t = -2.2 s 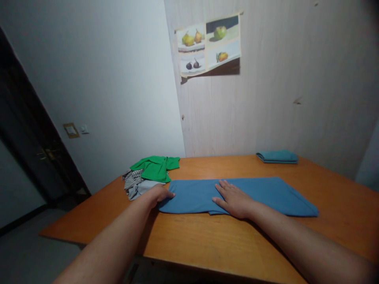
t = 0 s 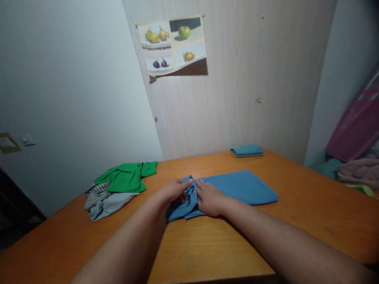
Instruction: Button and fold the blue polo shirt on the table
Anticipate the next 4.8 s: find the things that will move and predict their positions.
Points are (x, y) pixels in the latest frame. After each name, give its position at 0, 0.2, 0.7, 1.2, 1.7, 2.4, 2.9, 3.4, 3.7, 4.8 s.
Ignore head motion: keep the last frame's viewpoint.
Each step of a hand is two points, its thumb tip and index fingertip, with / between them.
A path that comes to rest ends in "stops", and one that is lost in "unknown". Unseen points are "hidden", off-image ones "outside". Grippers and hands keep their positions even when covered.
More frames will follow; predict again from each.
left hand: (193, 182)/(188, 191) (182, 175)/(182, 183) (192, 185)/(195, 180) (196, 191)/(197, 183) (201, 197)/(198, 187) (189, 185)/(194, 181) (194, 190)/(197, 184) (204, 199)/(199, 183) (207, 202)/(198, 184) (211, 205)/(203, 184)
right hand: (192, 203)/(193, 186) (195, 205)/(193, 187) (198, 204)/(193, 187) (197, 195)/(194, 185) (201, 194)/(196, 183) (192, 200)/(192, 190) (194, 201)/(192, 189) (201, 196)/(198, 184) (206, 190)/(210, 179) (249, 168)/(251, 172)

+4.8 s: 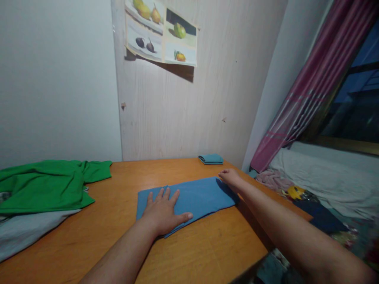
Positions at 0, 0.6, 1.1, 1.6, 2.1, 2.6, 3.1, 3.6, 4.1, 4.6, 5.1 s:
blue polo shirt: (192, 201) (191, 201) (192, 202) (187, 202) (182, 202) (179, 206) (179, 207) (179, 206) (174, 207) (175, 210) (174, 206)
right hand: (218, 175)/(219, 179) (219, 188)/(223, 186) (218, 184)/(219, 184) unknown

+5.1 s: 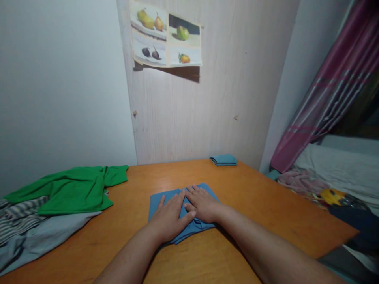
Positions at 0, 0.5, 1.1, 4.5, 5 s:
blue polo shirt: (185, 211) (185, 211) (186, 210) (183, 207) (190, 204)
left hand: (195, 213)/(188, 193) (198, 224)/(187, 194) unknown
right hand: (184, 206)/(184, 192) (187, 204)/(185, 190) (194, 196)/(196, 187) unknown

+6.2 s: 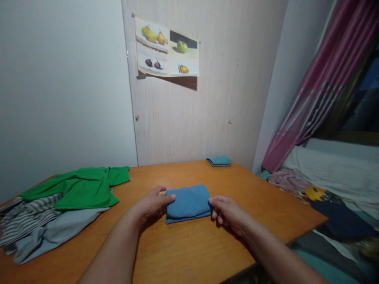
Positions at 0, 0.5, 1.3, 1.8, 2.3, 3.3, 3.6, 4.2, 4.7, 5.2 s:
left hand: (175, 195)/(169, 190) (175, 204)/(173, 188) (168, 222)/(168, 217) (175, 217)/(164, 222) unknown
right hand: (211, 200)/(213, 207) (207, 207)/(210, 211) (207, 206)/(210, 212) (207, 205)/(210, 211) (208, 205)/(210, 211) (211, 178)/(211, 180) (201, 180)/(203, 184) (198, 195)/(202, 197) (207, 202)/(206, 202) (205, 209)/(202, 210)

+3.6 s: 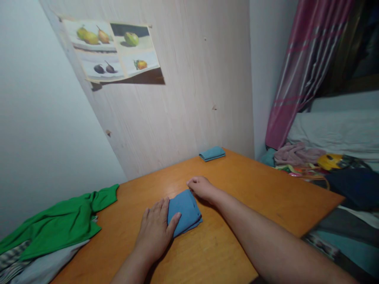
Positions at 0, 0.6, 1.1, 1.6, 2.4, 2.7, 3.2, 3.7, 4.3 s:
blue polo shirt: (182, 211) (177, 219) (165, 225) (162, 220) (159, 219) (159, 219) (159, 221) (161, 220) (158, 222)
left hand: (177, 216)/(168, 201) (170, 217)/(166, 201) (184, 219)/(177, 203) (174, 231)/(174, 209) (180, 235)/(174, 208) (181, 234)/(175, 210) (175, 231)/(172, 209) (175, 231)/(169, 206) (172, 242)/(167, 209)
right hand: (187, 184)/(189, 188) (184, 204)/(189, 204) (193, 210)/(191, 212) (190, 221)/(186, 222) (186, 223)/(183, 228) (183, 221)/(183, 226) (189, 219)/(189, 223) (190, 224)/(190, 227) (174, 228)/(172, 227)

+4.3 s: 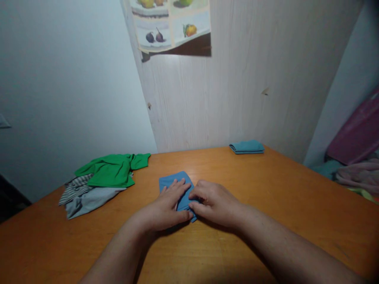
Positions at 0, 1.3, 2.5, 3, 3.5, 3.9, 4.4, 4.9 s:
blue polo shirt: (179, 194) (177, 194) (177, 199) (176, 199) (176, 198) (176, 198) (177, 198) (176, 202)
left hand: (189, 216)/(188, 185) (192, 215)/(191, 187) (174, 199)/(171, 201) (167, 220)/(168, 216) (167, 220)/(163, 223) (167, 224)/(164, 229) (168, 218)/(164, 223) (191, 192)/(194, 182)
right hand: (194, 205)/(192, 203) (192, 206)/(192, 209) (190, 214)/(190, 212) (188, 213)/(189, 210) (189, 213)/(189, 210) (188, 212)/(189, 209) (189, 217)/(176, 216) (188, 219)/(175, 219)

